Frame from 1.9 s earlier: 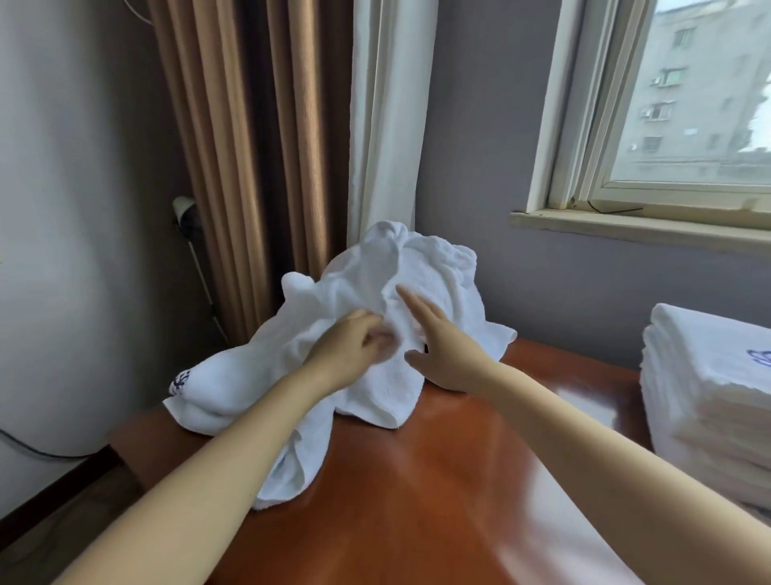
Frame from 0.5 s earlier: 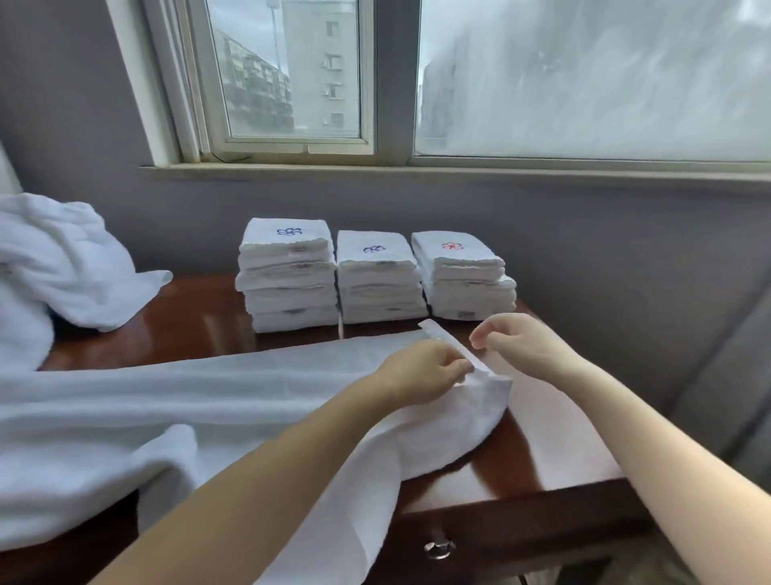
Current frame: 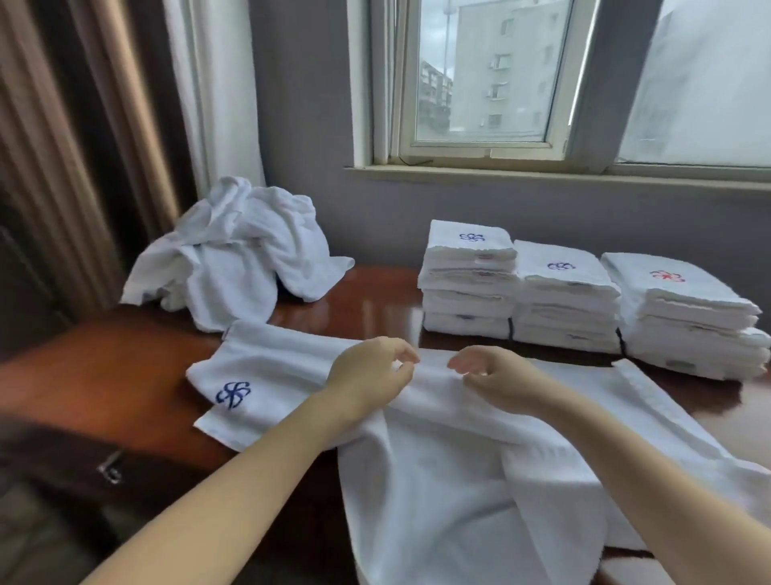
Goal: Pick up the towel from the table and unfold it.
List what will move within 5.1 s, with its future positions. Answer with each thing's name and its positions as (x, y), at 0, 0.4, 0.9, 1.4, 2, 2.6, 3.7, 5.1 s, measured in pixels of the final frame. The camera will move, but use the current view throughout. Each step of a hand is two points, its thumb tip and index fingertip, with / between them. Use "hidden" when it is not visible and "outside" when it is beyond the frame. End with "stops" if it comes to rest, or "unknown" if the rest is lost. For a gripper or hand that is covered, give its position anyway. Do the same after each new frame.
white towel with blue flower logo: (452, 434) (438, 438) (507, 450) (509, 461) (510, 419) (499, 331) (518, 411) (531, 468)
left hand: (411, 363)/(420, 360) (391, 378)/(401, 367) (449, 388)/(466, 377) (424, 386)/(411, 383) (409, 290)/(408, 289) (397, 229)/(395, 219) (569, 447)/(565, 401) (601, 371)/(595, 362)
right hand: (467, 374)/(445, 368) (434, 398)/(430, 367) (567, 436)/(556, 381) (633, 442)/(638, 438) (706, 346)/(705, 345) (756, 265)/(752, 263) (661, 451)/(645, 425) (673, 376)/(664, 371)

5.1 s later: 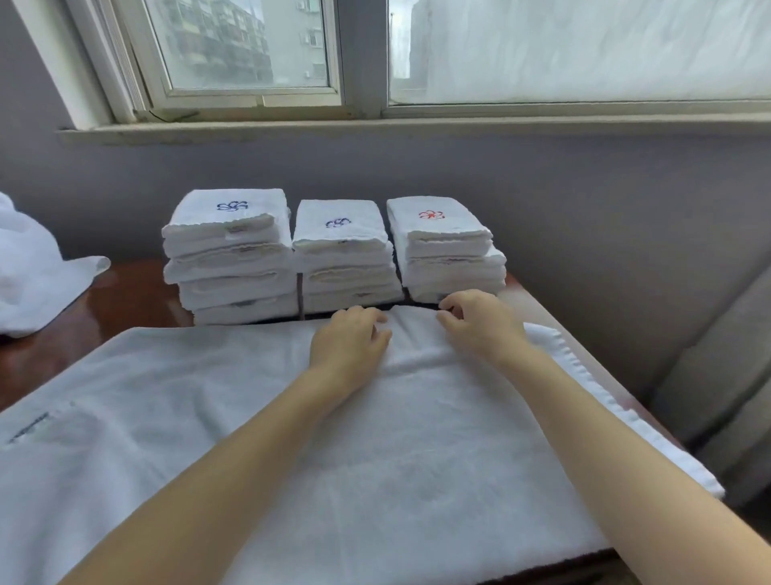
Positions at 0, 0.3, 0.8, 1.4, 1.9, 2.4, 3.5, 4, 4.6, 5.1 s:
white towel with blue flower logo: (337, 446) (357, 434) (362, 436) (355, 432) (345, 431) (312, 469) (310, 475) (306, 425) (307, 421) (302, 418)
left hand: (385, 326)/(383, 317) (383, 320)/(378, 296) (389, 319)/(395, 311) (393, 321)/(392, 311) (352, 300)/(348, 298) (373, 388)/(375, 381) (398, 433)/(394, 379) (354, 382)/(368, 350) (322, 352)/(308, 360) (318, 373)/(318, 369)
right hand: (443, 312)/(440, 308) (428, 329)/(430, 326) (428, 316)/(423, 311) (437, 329)/(423, 319) (469, 270)/(486, 273) (523, 347)/(514, 343) (447, 402)/(453, 360) (412, 356)/(419, 323) (534, 335)/(503, 314) (548, 318)/(526, 326)

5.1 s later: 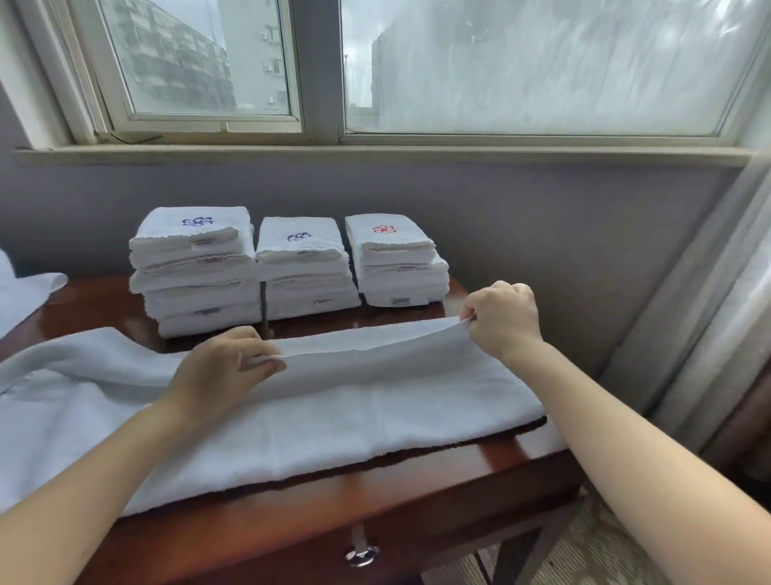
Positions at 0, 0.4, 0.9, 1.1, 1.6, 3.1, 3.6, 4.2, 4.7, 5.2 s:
white towel with blue flower logo: (265, 410) (270, 417) (292, 409) (266, 404) (247, 411) (210, 415) (219, 413) (194, 421) (177, 418) (171, 419)
left hand: (280, 369)/(280, 364) (294, 394)/(289, 388) (126, 375)/(138, 367) (18, 411)/(31, 390) (30, 389)/(10, 387) outside outside outside outside outside
right hand: (481, 312)/(463, 320) (409, 365)/(405, 345) (187, 372)/(183, 343) (130, 382)/(123, 353) (105, 401)/(96, 393) (26, 417)/(26, 425) (44, 365)/(87, 345) (32, 317)/(19, 291) outside outside

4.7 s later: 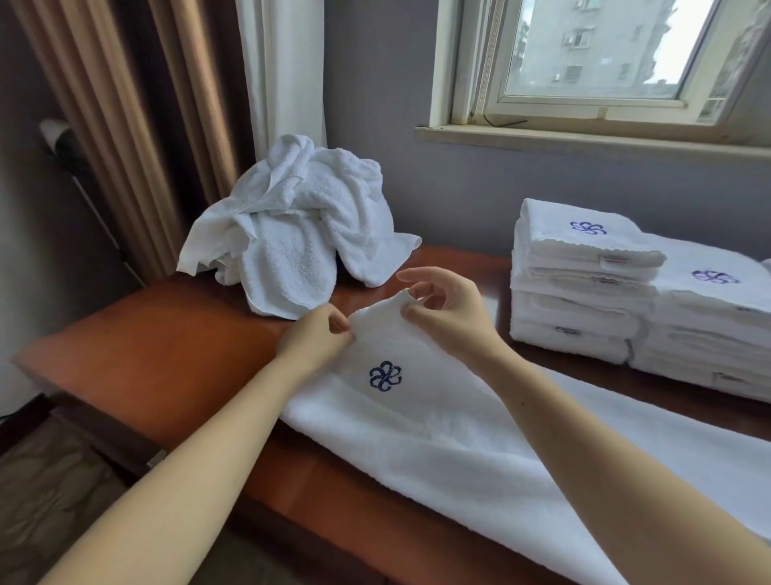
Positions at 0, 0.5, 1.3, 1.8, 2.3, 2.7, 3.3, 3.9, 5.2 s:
white towel with blue flower logo: (542, 446) (550, 459) (576, 494) (624, 482) (593, 444) (594, 450) (673, 515) (681, 522) (692, 551)
left hand: (353, 336)/(347, 327) (329, 387)/(334, 385) (308, 339)/(313, 325) (336, 306)/(349, 302) (344, 327)/(359, 317) (377, 325)/(398, 311) (578, 390)/(568, 408) (608, 528)/(590, 482) outside/(769, 532)
right hand: (410, 308)/(397, 276) (402, 326)/(383, 304) (415, 349)/(414, 377) (521, 368)/(557, 389) (500, 357)/(525, 372) (493, 357)/(508, 376) (630, 471)/(635, 493) (637, 477)/(638, 484) outside

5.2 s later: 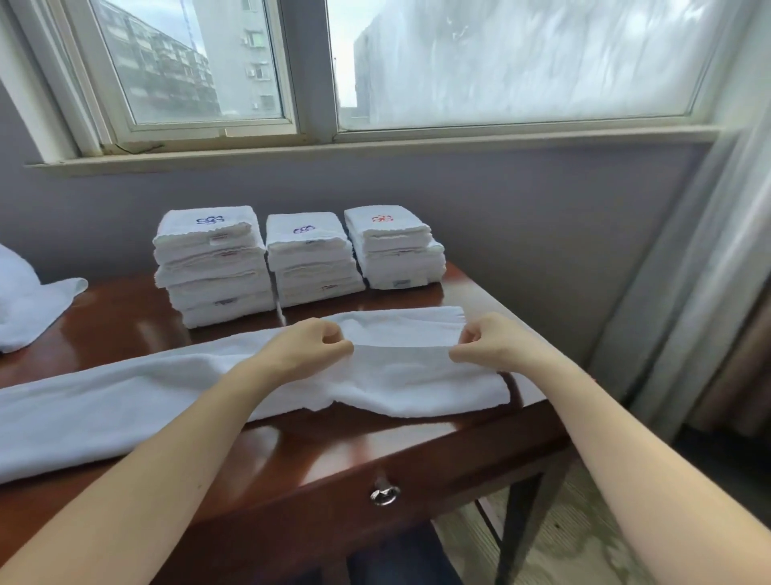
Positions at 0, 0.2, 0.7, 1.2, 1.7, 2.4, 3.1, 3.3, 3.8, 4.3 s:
white towel with blue flower logo: (247, 386) (256, 380) (273, 362) (274, 369) (275, 365) (267, 367) (267, 367) (266, 367) (240, 366) (250, 374)
left hand: (346, 345)/(332, 357) (348, 348)/(340, 357) (348, 303)/(340, 311) (348, 312)/(348, 315) (342, 317)/(355, 311) (243, 350)/(253, 330) (171, 363)/(184, 348) (173, 371)/(177, 357) (161, 352)/(149, 358) (154, 420)/(142, 405)
right hand: (454, 355)/(468, 360) (473, 357)/(481, 352) (462, 273)/(465, 281) (455, 285)/(455, 281) (369, 325)/(374, 303) (279, 346)/(273, 330) (237, 361)/(239, 345) (197, 365)/(195, 355) (172, 381)/(186, 370) (199, 405)/(184, 385)

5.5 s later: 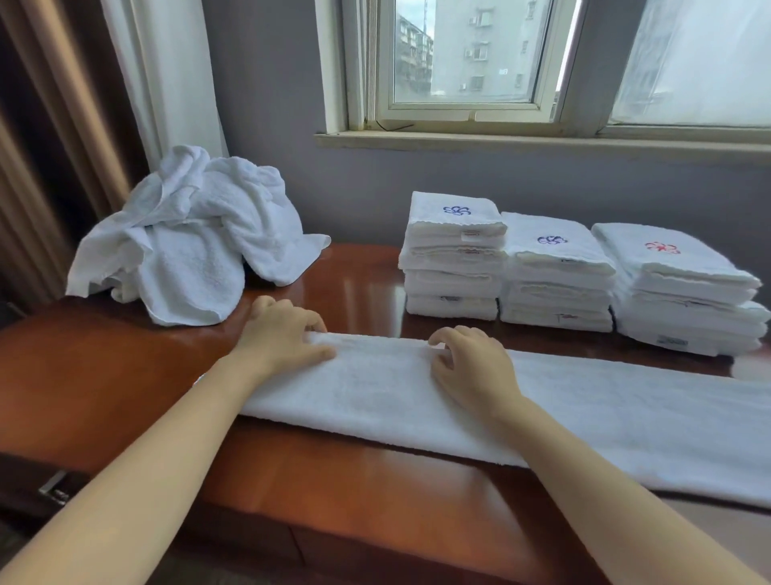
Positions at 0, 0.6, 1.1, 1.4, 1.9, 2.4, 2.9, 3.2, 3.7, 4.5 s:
white towel with blue flower logo: (506, 404) (478, 400) (485, 403) (485, 403) (485, 403) (512, 406) (489, 402) (452, 402) (411, 392) (401, 391)
left hand: (338, 347)/(326, 338) (297, 338)/(282, 347) (351, 349)/(350, 327) (410, 350)/(404, 330) (679, 443)/(679, 397) (709, 460)/(717, 414) (668, 295)/(700, 334) (551, 348)/(564, 332) (479, 359)/(467, 321) (540, 412)/(488, 340)
right hand: (442, 353)/(431, 341) (362, 375)/(358, 348) (377, 369)/(367, 344) (475, 370)/(467, 339) (747, 427)/(749, 403) outside (678, 359)/(690, 313) (596, 340)/(579, 312) (539, 377)/(540, 353) (534, 382)/(544, 345)

